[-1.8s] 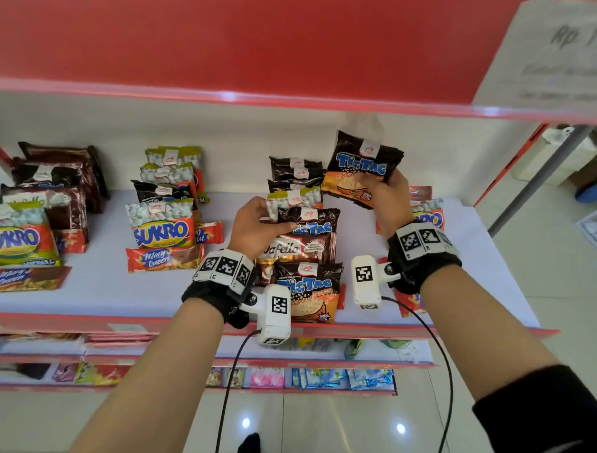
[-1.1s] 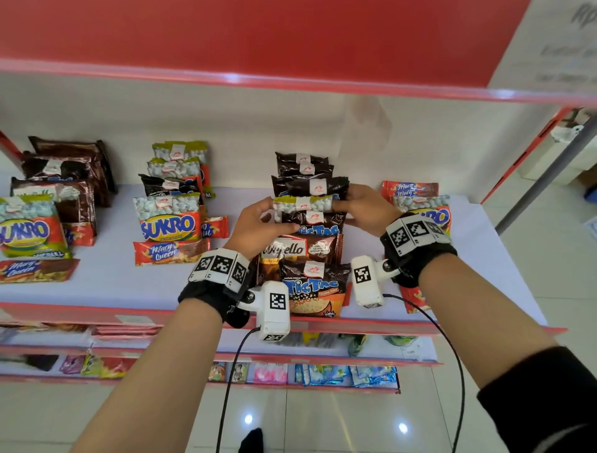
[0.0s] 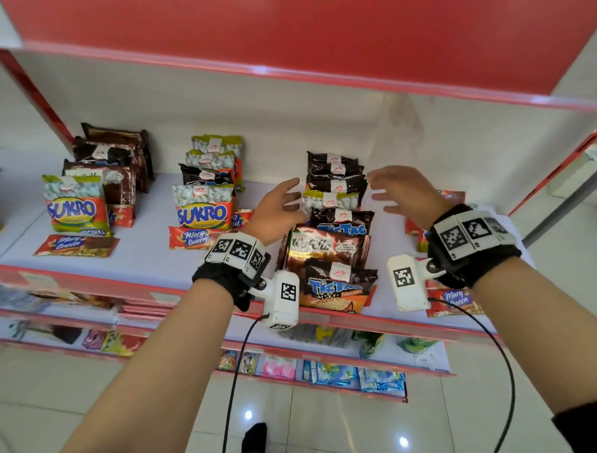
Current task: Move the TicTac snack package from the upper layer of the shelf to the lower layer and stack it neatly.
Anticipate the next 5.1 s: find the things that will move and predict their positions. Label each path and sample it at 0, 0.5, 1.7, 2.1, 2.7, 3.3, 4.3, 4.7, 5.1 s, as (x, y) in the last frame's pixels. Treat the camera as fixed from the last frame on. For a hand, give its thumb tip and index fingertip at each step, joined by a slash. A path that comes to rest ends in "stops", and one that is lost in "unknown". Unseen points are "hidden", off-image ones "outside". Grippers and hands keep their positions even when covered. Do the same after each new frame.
black TicTac snack packet: (206, 177) (206, 177) (240, 158) (276, 150) (382, 166) (361, 174) (348, 195) (338, 186) (334, 194)
green Sukro snack packet: (329, 201) (329, 201) (329, 201) (329, 201) (333, 200) (338, 207) stops
left hand: (306, 219)/(299, 180) (182, 181)/(171, 172) (194, 216)/(181, 194) (205, 171)/(203, 155) (328, 211)/(313, 195) (326, 225)/(324, 211) (319, 189)/(326, 201) (316, 190)/(330, 200) (323, 187)/(328, 190)
right hand: (368, 178)/(365, 177) (255, 156)/(247, 154) (254, 150)/(264, 147) (293, 134)/(293, 134) (401, 158)/(395, 153) (379, 171)/(376, 156) (368, 176)/(357, 186) (345, 196)/(340, 205) (359, 186)/(359, 194)

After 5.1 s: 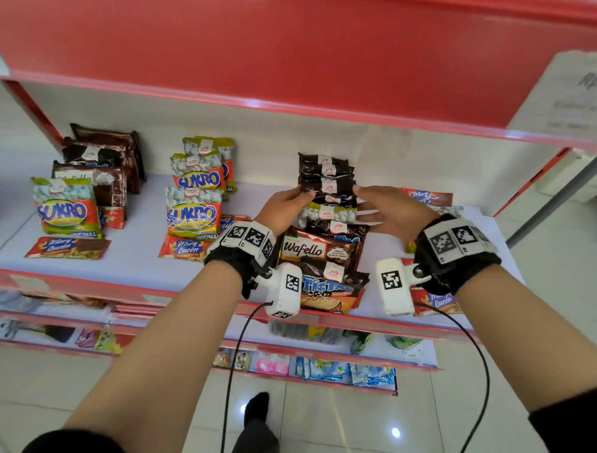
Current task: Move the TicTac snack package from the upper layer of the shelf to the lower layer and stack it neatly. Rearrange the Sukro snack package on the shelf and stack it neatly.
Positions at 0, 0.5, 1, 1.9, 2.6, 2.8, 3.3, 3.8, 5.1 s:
black TicTac snack packet: (93, 154) (93, 154) (93, 154) (96, 155) (98, 156) (90, 147) outside outside (400, 174)
left hand: (313, 190)/(318, 192) (251, 185)/(254, 171) (43, 209)/(55, 198) (80, 157)/(83, 169) (99, 157)/(86, 161) (84, 143)/(86, 145) outside outside (317, 208)/(305, 209)
right hand: (347, 189)/(349, 197) (322, 161)/(312, 158) (145, 224)/(123, 229) (81, 203)/(129, 176) (83, 205)/(121, 176) (89, 202)/(126, 172) (98, 190)/(138, 163) (89, 174)/(117, 146) (391, 179)/(402, 161)

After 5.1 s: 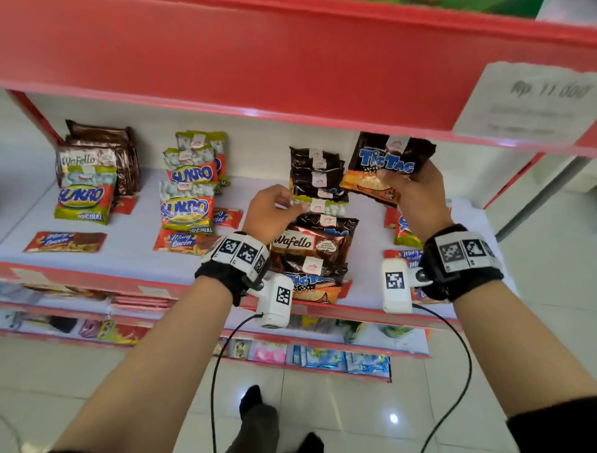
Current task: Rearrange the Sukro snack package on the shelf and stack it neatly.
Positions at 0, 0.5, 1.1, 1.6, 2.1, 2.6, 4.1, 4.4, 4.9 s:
black TicTac snack packet: (385, 168) (370, 191) (358, 207) (334, 207) stops
green Sukro snack packet: (319, 205) (310, 206) (297, 198) (274, 193) (266, 184) (164, 181) (156, 163) (154, 168) (139, 162)
green Sukro snack packet: (187, 207) (187, 207) (187, 207) (187, 207) (187, 207) (187, 207) (197, 209) (193, 209) (201, 212)
left hand: (306, 202)/(294, 202) (301, 201)/(302, 203) (276, 182)/(278, 181) (252, 177)/(252, 179) (245, 165)/(243, 165) (174, 152)/(174, 147) (189, 226)/(188, 203) (188, 216)/(181, 194) (194, 171)/(200, 167)
right hand: (378, 172)/(389, 155) (365, 204)/(368, 188) (358, 221)/(354, 206) (345, 227)/(344, 207) (364, 204)/(355, 171) (203, 187)/(213, 162) (207, 177)/(214, 164) (208, 182)/(218, 176) (215, 175)/(216, 176)

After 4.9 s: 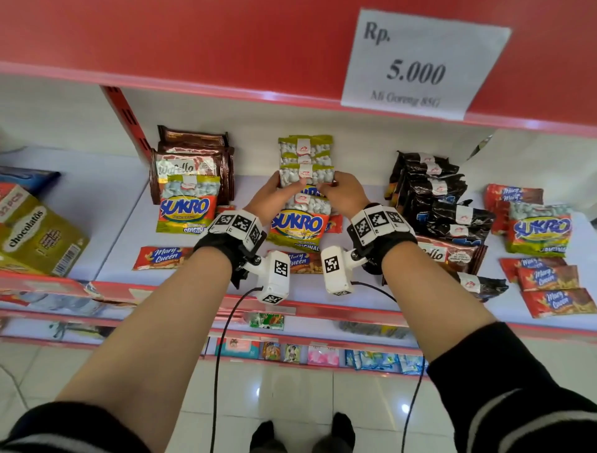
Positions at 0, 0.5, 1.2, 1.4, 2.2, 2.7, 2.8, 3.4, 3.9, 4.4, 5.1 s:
green Sukro snack packet: (188, 204) (192, 202) (191, 180) (224, 159) (284, 167) (304, 182) (305, 188) (305, 195) stops
green Sukro snack packet: (300, 221) (301, 220) (299, 220) (301, 222) (301, 230) (308, 233) (308, 234) (308, 235) (308, 231) (298, 238) (298, 238)
left hand: (305, 179)/(299, 174) (200, 203)/(165, 181) (186, 179)/(169, 161) (219, 159)/(204, 143) (277, 170)/(268, 151) (298, 184)/(286, 171) (299, 189)/(287, 177) (284, 182)/(286, 179) (301, 233)/(298, 186) (265, 239)/(273, 222) unknown
right hand: (318, 183)/(314, 183) (314, 188)/(320, 185) (315, 196)/(327, 197) (312, 223)/(331, 206) (320, 238)/(319, 223) (331, 239)/(333, 231) (330, 238)/(334, 230) (319, 234)/(330, 229) (318, 235)/(340, 212) (335, 244)/(326, 241) unknown

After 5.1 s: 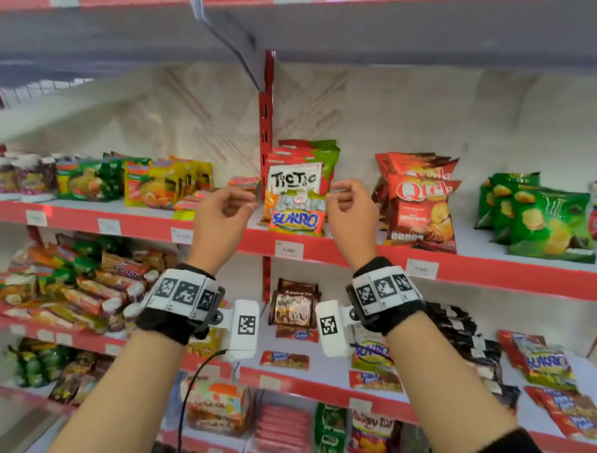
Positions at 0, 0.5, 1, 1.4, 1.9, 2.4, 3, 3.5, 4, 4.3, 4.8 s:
green Sukro snack packet: (298, 213) (298, 213) (311, 222) (357, 376) (397, 351) (408, 316) (387, 323) (376, 328) stops
left hand: (252, 203)/(255, 200) (286, 220)/(268, 231) (293, 219)/(292, 211) (347, 381)/(350, 360) (365, 353)/(359, 341) (370, 359)/(356, 346) (366, 372)/(363, 352) (365, 374)/(362, 352) (364, 369)/(351, 338) (369, 368)/(356, 333) (373, 364)/(357, 335)
right hand: (332, 196)/(332, 189) (317, 207)/(331, 203) (338, 215)/(338, 217) (369, 377)/(373, 376) (394, 361)/(403, 345) (405, 326)/(414, 315) (391, 331)/(392, 320) (379, 338)/(382, 327) (392, 338)/(394, 335) (396, 338)/(390, 330) (459, 355)/(453, 342)

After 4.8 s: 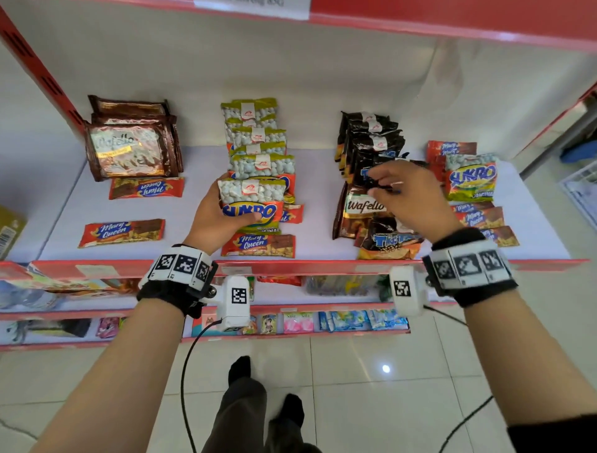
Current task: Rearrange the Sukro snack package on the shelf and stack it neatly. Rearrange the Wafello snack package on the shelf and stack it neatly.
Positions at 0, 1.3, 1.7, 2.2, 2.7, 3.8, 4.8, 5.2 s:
brown Wafello wafer packet: (362, 210) (326, 196) (238, 236) (118, 171) (125, 144) (131, 153) (135, 152) (136, 151)
left hand: (258, 215)/(237, 177) (261, 190)/(259, 162) (208, 231)/(211, 216) (83, 187)/(73, 171) (116, 153)/(102, 132) (124, 155)/(105, 135) (127, 158)/(113, 138) (127, 157)/(115, 139)
right hand: (371, 189)/(367, 172) (308, 179)/(302, 155) (220, 213)/(211, 188) (138, 169)/(146, 155) (145, 136)/(151, 122) (150, 147)/(156, 126) (151, 184)/(160, 173) (155, 212)/(163, 190)

